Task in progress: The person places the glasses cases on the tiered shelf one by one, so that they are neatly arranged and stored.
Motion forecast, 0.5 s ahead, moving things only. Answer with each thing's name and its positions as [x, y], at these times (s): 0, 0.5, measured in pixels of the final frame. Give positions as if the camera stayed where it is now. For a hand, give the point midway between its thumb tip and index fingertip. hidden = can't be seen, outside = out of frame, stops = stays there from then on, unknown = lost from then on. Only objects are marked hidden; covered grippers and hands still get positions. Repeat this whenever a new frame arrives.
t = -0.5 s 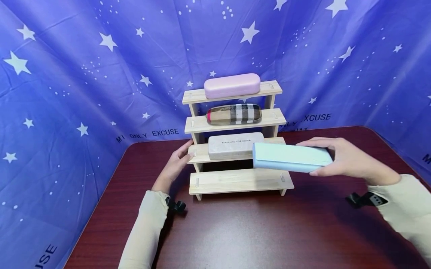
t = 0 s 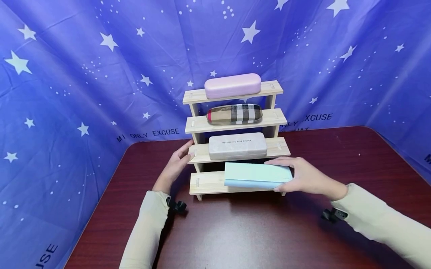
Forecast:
light blue glasses case: [258, 176] [242, 181]
right hand: [274, 177] [256, 181]

